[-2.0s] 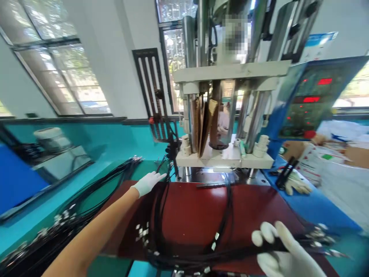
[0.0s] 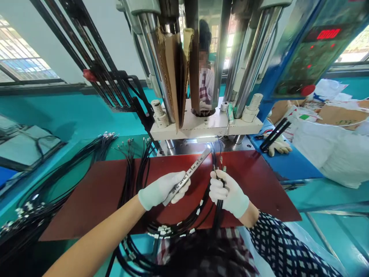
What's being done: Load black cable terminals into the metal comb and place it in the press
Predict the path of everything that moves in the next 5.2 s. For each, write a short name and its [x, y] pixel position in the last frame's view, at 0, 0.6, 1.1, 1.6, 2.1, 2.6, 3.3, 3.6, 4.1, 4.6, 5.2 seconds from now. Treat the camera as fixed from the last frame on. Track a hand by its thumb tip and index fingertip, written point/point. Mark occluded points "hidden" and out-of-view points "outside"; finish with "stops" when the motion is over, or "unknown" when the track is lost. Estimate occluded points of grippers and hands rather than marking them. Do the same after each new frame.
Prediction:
bunch of black cables with metal terminals: [216, 227] [206, 234] [206, 237] [207, 232] [203, 231] [204, 232] [207, 230] [209, 233] [205, 234] stops
metal comb bar: [188, 175] [198, 170] [202, 167] [197, 170] [198, 170] [200, 171] [198, 169] [200, 174] [203, 169] [194, 173] [201, 178]
left hand: [186, 173]/[187, 187] [198, 164]/[201, 182] [200, 171]/[198, 181] [197, 167]/[197, 179] [196, 169]/[197, 181] [199, 172]/[197, 183] [197, 170]/[194, 180] [197, 173]/[196, 185] [202, 176]/[196, 184] [193, 174]/[192, 185] [197, 179]/[198, 191]
right hand: [216, 172]/[213, 177] [195, 189]/[194, 197] [194, 192]/[195, 201] [208, 194]/[204, 194] [196, 187]/[198, 194] [200, 193]/[202, 192] [211, 195]/[209, 198] [212, 182]/[214, 193] [200, 186]/[205, 198] [209, 202]/[210, 199] [201, 187]/[205, 198]

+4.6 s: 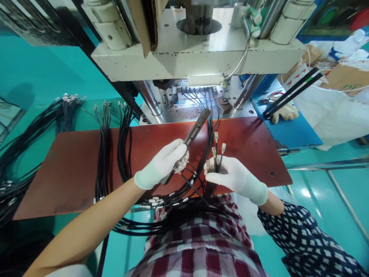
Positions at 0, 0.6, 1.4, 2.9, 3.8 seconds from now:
bunch of black cables with metal terminals: [199, 209] [200, 209] [201, 207] [203, 208] [206, 206]
metal comb bar: [187, 144] [195, 150] [190, 145] [198, 155] [192, 147]
left hand: [186, 146]/[184, 158] [191, 152]/[192, 165] [187, 149]/[185, 159] [196, 160]/[191, 168] [186, 155]/[187, 161]
right hand: [205, 176]/[205, 171] [195, 161]/[200, 172] [217, 150]/[207, 156] [201, 161]/[208, 173] [226, 140]/[216, 150]

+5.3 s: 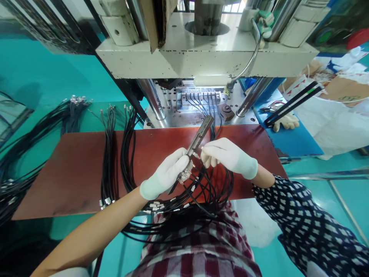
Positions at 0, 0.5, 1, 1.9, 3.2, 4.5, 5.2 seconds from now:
bunch of black cables with metal terminals: [203, 214] [203, 209] [212, 211] [211, 211] [208, 213] [202, 211] [200, 208]
left hand: [187, 158]/[188, 165] [195, 162]/[189, 168] [193, 160]/[192, 165] [192, 157]/[192, 165] [191, 158]/[186, 167] [194, 160]/[188, 165] [196, 160]/[188, 168]
right hand: [204, 148]/[205, 165] [205, 146]/[204, 159] [242, 151]/[231, 159] [245, 159]/[235, 166] [236, 176]/[234, 170] [212, 147]/[217, 158] [219, 156]/[215, 152]

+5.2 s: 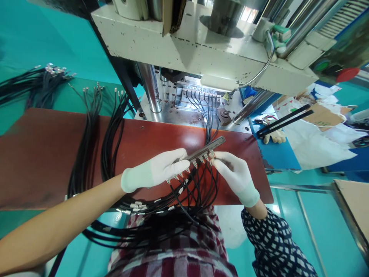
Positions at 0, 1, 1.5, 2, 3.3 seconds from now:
bunch of black cables with metal terminals: [187, 214] [179, 220] [172, 221] [171, 222] [181, 218]
right hand: [214, 161]/[209, 156] [195, 167]/[195, 173] [184, 185]/[186, 186] [185, 178]/[188, 187] [202, 168]/[204, 165]

